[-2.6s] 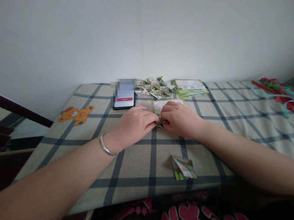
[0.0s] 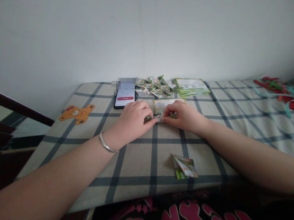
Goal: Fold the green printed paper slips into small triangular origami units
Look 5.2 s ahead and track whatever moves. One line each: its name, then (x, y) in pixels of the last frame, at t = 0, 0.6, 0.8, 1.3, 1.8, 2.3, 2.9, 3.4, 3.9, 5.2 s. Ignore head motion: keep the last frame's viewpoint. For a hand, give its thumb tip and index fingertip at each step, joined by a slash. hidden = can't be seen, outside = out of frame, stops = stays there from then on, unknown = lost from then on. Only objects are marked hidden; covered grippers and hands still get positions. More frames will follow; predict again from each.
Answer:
left hand: (156, 120)/(151, 120) (154, 119)/(149, 121) (154, 119)/(148, 119) (152, 119)/(150, 117) (147, 118)/(146, 121) (144, 123)/(144, 124) (141, 128)/(151, 126) (142, 126)/(149, 127) unknown
right hand: (163, 119)/(165, 119) (160, 117)/(164, 118) (160, 117)/(164, 118) (160, 118)/(164, 116) (163, 117)/(163, 117) (165, 116)/(164, 117) (165, 120)/(157, 124) (166, 122)/(164, 126) (172, 121)/(169, 125) (169, 114)/(163, 108)

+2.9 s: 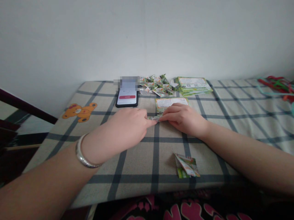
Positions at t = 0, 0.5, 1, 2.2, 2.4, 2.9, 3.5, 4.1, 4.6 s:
folded green paper origami unit: (157, 119) (158, 118) (159, 119) (161, 114) (162, 113) (160, 114) (162, 109) (167, 100) (161, 90)
right hand: (167, 119)/(159, 123) (169, 121)/(166, 125) (175, 119)/(171, 124) (171, 112)/(166, 107) (171, 112)/(167, 110) (170, 116)/(168, 118) (171, 112)/(167, 114) (175, 103)/(169, 105) (169, 94)/(164, 96)

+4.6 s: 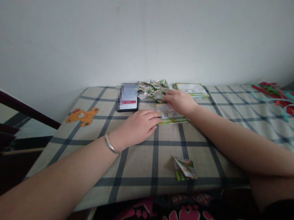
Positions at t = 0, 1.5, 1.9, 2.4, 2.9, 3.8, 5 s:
green printed paper slip: (170, 114) (167, 113) (169, 115) (167, 111) (164, 113) (164, 111) (163, 119)
left hand: (156, 126)/(162, 122) (156, 125)/(160, 120) (156, 124)/(160, 118) (156, 125)/(160, 118) (157, 125)/(158, 122) (155, 124)/(154, 126) (160, 127)/(163, 125)
right hand: (167, 100)/(163, 102) (171, 122)/(165, 118) (174, 124)/(168, 113) (173, 119)/(172, 120) (170, 121)/(166, 121) (167, 126)/(162, 125) (171, 127)/(170, 129)

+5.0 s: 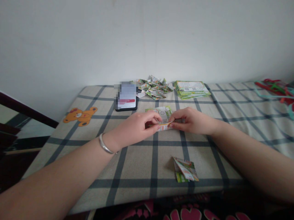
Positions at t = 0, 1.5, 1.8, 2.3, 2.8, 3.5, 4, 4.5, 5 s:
left hand: (159, 127)/(161, 124) (155, 122)/(158, 112) (156, 122)/(158, 111) (156, 123)/(157, 111) (155, 121)/(156, 110) (157, 124)/(159, 112) (153, 120)/(153, 112) (154, 121)/(151, 115) (155, 120)/(149, 115)
right hand: (171, 126)/(169, 129) (165, 116)/(168, 116) (165, 116)/(168, 116) (164, 116)/(168, 116) (165, 115)/(167, 114) (165, 119)/(168, 119) (165, 115)/(168, 115) stops

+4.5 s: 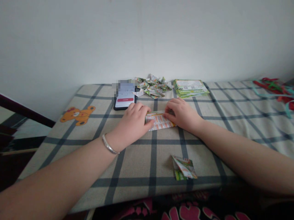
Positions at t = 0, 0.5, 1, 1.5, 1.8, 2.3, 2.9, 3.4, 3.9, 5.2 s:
left hand: (153, 120)/(150, 113) (153, 118)/(147, 114) (153, 117)/(149, 115) (154, 118)/(149, 114) (154, 119)/(149, 115) (155, 119)/(152, 119) (155, 121)/(156, 115) (154, 117)/(155, 112) (155, 115)/(155, 113) (154, 113)/(156, 109)
right hand: (164, 114)/(167, 114) (164, 113)/(167, 112) (164, 114)/(166, 113) (163, 119)/(166, 112) (162, 118)/(165, 112) (162, 119)/(161, 114) (165, 115)/(165, 116) (163, 119)/(164, 114) (163, 118)/(166, 117) (168, 109)/(168, 109)

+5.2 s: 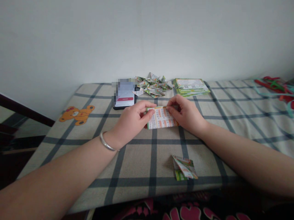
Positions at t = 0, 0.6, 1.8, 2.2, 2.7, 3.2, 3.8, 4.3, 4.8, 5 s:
left hand: (154, 113)/(156, 108) (151, 108)/(153, 104) (150, 109)/(153, 103) (151, 109)/(153, 102) (151, 108)/(153, 102) (150, 107)/(153, 103) (152, 109)/(153, 104) (149, 108)/(154, 105) (150, 110)/(155, 107) (150, 112)/(156, 110)
right hand: (168, 108)/(169, 108) (166, 110)/(164, 103) (167, 106)/(172, 101) (168, 105)/(169, 102) (168, 105)/(169, 102) (167, 105)/(170, 102) (166, 106)/(170, 105) (165, 108)/(168, 106) (165, 109)/(168, 108) (165, 112)/(167, 110)

